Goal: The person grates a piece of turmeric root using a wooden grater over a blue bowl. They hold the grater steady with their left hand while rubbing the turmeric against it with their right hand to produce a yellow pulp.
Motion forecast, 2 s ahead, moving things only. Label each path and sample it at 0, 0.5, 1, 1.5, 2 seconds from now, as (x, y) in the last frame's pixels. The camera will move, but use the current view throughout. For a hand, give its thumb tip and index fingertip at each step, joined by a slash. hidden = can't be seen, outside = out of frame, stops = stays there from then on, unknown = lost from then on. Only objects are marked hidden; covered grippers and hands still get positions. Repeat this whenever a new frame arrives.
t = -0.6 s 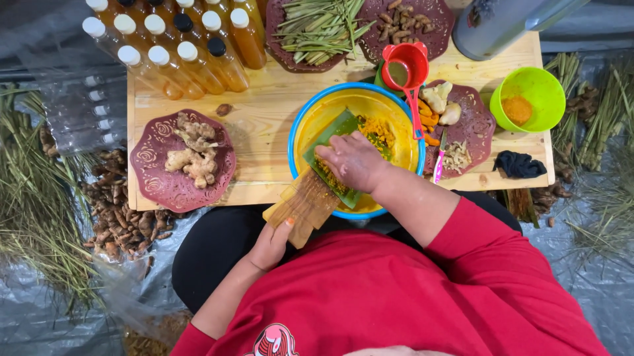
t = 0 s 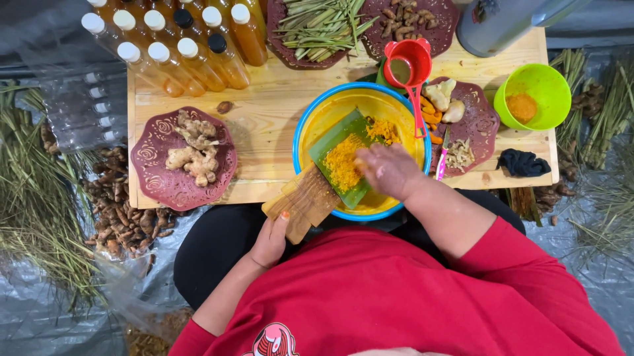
left hand: (292, 205)/(300, 188) (294, 211)/(301, 194) (299, 216)/(303, 196) (299, 217)/(306, 199) (302, 220)/(306, 201)

